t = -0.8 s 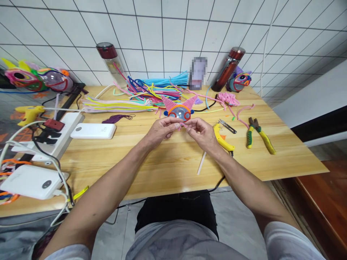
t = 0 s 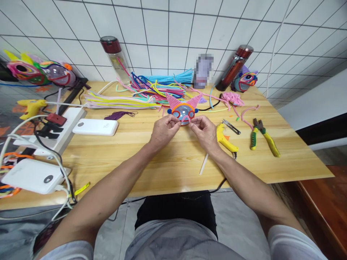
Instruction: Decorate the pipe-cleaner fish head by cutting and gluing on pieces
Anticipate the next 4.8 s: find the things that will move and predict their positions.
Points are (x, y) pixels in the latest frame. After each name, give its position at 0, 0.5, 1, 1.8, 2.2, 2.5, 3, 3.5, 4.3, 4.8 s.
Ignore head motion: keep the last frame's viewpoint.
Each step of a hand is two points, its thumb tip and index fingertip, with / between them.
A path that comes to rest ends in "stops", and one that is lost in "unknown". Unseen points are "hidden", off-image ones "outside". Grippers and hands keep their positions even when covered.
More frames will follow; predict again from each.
right hand: (187, 122)/(190, 123) (186, 123)/(189, 123) (185, 126)/(185, 122) (190, 127)/(183, 124) (192, 129)/(185, 127) (189, 128)/(184, 125) (186, 129)/(181, 125) (187, 126)/(185, 121) (188, 127)/(185, 124) (189, 127)/(184, 126)

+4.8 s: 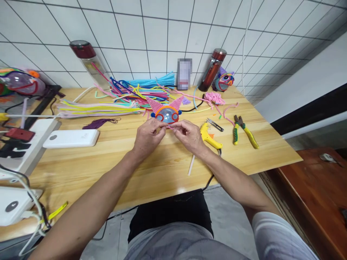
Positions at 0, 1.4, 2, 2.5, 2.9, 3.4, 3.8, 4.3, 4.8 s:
short pink pipe cleaner: (168, 126) (169, 123) (170, 123) (170, 125) (166, 119) (170, 125) (193, 138) (202, 141) (196, 142)
left hand: (164, 127)/(169, 127) (163, 126)/(165, 126) (164, 127)/(168, 126) (166, 126)/(167, 124) (163, 120)/(162, 123) (174, 124)/(170, 129) (196, 140)/(191, 139) (198, 145)/(201, 144) (192, 145)/(196, 146)
right hand: (173, 130)/(169, 129) (176, 126)/(176, 126) (175, 126)/(175, 126) (174, 128)/(170, 129) (222, 110)/(215, 107) (227, 134)/(231, 123) (198, 133)/(194, 135) (207, 135)/(207, 141) (201, 136)/(199, 142)

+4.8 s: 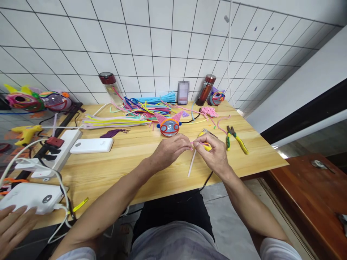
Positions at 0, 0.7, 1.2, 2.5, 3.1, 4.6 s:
short pink pipe cleaner: (192, 146) (188, 145) (191, 145) (177, 133) (166, 96) (170, 97)
yellow-green pliers: (234, 138) (234, 138) (234, 138) (242, 130) (195, 114) (179, 116)
left hand: (190, 148)/(192, 149) (188, 147)/(189, 143) (189, 146)/(187, 148) (181, 132)/(177, 135) (166, 100)/(162, 105) (168, 102)/(165, 102)
right hand: (196, 142)/(195, 146) (193, 143)/(192, 148) (197, 144)/(193, 139) (243, 132)/(238, 136) (193, 131)/(189, 130) (179, 131)/(178, 129)

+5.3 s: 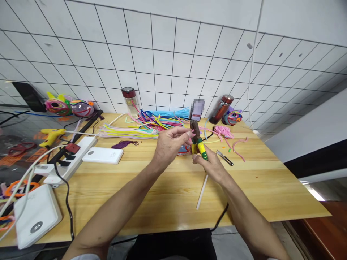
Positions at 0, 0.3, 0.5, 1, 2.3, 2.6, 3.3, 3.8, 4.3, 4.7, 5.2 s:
short pink pipe cleaner: (194, 132) (194, 132) (196, 133) (196, 133) (195, 132) (195, 133) (196, 133) (193, 136) (191, 129) (195, 137) (205, 144)
yellow-green pliers: (198, 142) (198, 141) (199, 141) (199, 141) (198, 141) (198, 141) (201, 141) (198, 141) (252, 155) (264, 162) (268, 170)
left hand: (198, 133)/(192, 133) (197, 131)/(192, 133) (200, 134)/(193, 132) (199, 133)/(194, 132) (199, 133)/(193, 133) (201, 133)/(194, 133) (201, 134)/(194, 133) (199, 134)/(190, 136) (195, 130)/(187, 134) (199, 137)/(192, 140) (207, 144)/(199, 148)
right hand: (193, 155)/(192, 152) (193, 154)/(193, 153) (192, 155)/(193, 152) (192, 154)/(192, 152) (193, 154)/(194, 153) (193, 154)/(194, 153) (195, 153)/(194, 150) (194, 153)/(194, 149) (245, 163)/(247, 163) (255, 162)/(262, 163) (210, 145)/(209, 141)

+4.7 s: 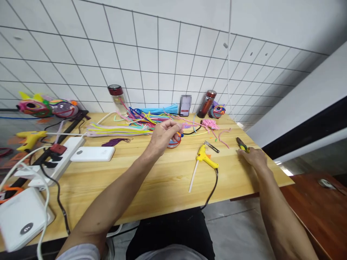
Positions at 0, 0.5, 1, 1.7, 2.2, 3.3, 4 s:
short pink pipe cleaner: (182, 126) (191, 132) (193, 135) (190, 139) (192, 142) (191, 143) (194, 146)
tiny pink pipe cleaner offcut: hidden hidden (198, 132) (229, 130) hidden (223, 136) (223, 136)
left hand: (186, 125)/(180, 130) (192, 130)/(187, 136) (195, 136)/(190, 140) (189, 141)/(187, 144) (193, 140)/(189, 146) (188, 143)/(188, 146) (191, 146)/(193, 149)
right hand: (237, 148)/(243, 149) (195, 132)/(195, 130) (198, 130)/(197, 134) (228, 130)/(227, 129) (213, 126)/(212, 133) (196, 142)/(200, 149) (193, 141)/(196, 148)

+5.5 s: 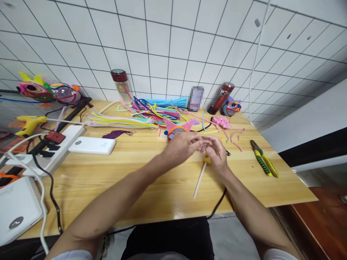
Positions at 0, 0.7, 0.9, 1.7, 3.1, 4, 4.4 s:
left hand: (200, 143)/(200, 148) (197, 137)/(196, 143) (195, 136)/(193, 138) (205, 140)/(198, 143) (203, 141)/(198, 148) (203, 142)/(198, 146) (203, 144)/(198, 144)
right hand: (205, 147)/(202, 139) (202, 144)/(202, 136) (205, 140)/(203, 134) (199, 142)/(200, 140) stops

